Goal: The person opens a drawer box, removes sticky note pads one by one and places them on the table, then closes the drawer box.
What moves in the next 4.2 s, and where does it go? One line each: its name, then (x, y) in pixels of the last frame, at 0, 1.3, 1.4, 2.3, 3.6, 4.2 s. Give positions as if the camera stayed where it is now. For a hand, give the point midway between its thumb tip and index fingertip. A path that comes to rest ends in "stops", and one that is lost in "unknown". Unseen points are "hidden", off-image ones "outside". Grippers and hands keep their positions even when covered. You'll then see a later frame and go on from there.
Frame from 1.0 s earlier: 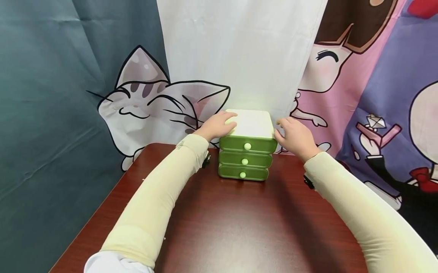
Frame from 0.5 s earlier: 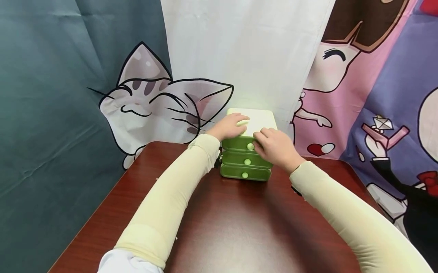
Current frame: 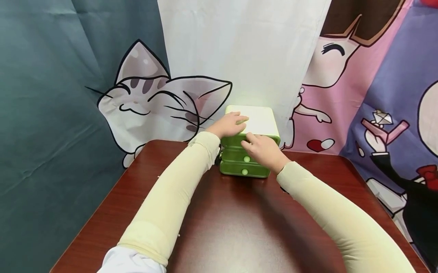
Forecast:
green plastic drawer with round knob: (249, 142) (251, 152) (251, 153) (252, 162) (251, 169) (251, 169)
right hand: (247, 145) (247, 157) (248, 158) (249, 169) (245, 156) (240, 157)

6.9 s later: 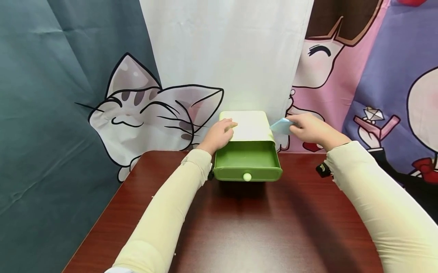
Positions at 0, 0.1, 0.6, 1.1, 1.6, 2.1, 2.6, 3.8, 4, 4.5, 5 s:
light blue sticky note pad: (282, 126) (284, 126) (287, 141) (284, 158) (283, 164) (283, 170) hidden (283, 168) stops
right hand: (288, 125) (291, 125) (292, 141) (285, 160) (279, 172) (278, 174) (275, 171) (283, 163) (290, 160) (294, 163) (288, 162)

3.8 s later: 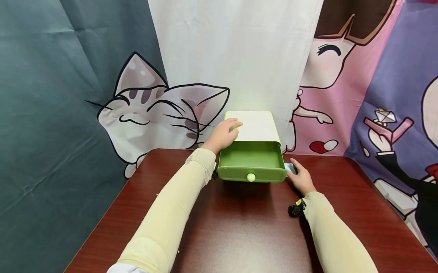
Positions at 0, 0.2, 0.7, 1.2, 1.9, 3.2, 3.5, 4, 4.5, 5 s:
green plastic drawer with round knob: (252, 174) (252, 174) (252, 174) (252, 174) (252, 174) (253, 167) (252, 161) (252, 156) (251, 150) (251, 149)
right hand: (289, 164) (296, 162) (300, 164) (293, 163) (285, 152) (246, 176) (244, 176) (243, 174) (243, 173) (240, 175)

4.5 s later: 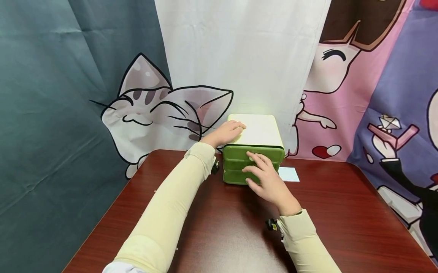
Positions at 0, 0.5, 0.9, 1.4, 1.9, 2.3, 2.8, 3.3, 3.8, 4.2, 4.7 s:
green plastic drawer with round knob: (250, 166) (250, 166) (250, 166) (250, 166) (251, 166) (252, 167) (252, 172) (252, 175) (252, 182) (253, 185) (252, 189)
left hand: (244, 128) (246, 129) (250, 132) (254, 136) stops
right hand: (245, 176) (243, 178) (241, 180) (257, 166) (246, 170) (247, 172) (248, 176) (250, 182) (248, 188) (248, 191) (249, 195)

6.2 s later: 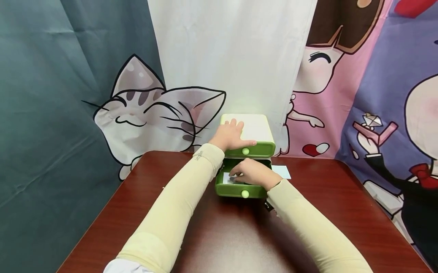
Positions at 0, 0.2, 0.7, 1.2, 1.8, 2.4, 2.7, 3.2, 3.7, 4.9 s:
pale lavender sticky note pad: (233, 178) (233, 178) (233, 177) (234, 172) (237, 167) (248, 161) (261, 157) (279, 159) (292, 169) (286, 189)
right hand: (232, 181) (231, 182) (236, 178) (238, 178) (238, 170) (252, 161) (265, 155) (283, 156) (297, 163) (295, 190)

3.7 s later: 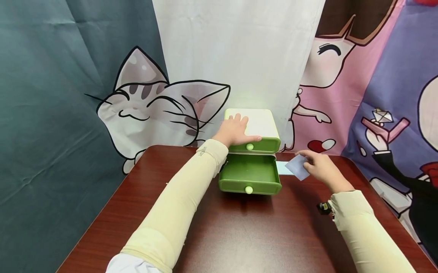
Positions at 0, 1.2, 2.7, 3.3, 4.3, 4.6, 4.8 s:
pale lavender sticky note pad: (298, 167) (291, 186) stops
right hand: (302, 160) (300, 187) (301, 190) (303, 186) (273, 171) (256, 186) (248, 191)

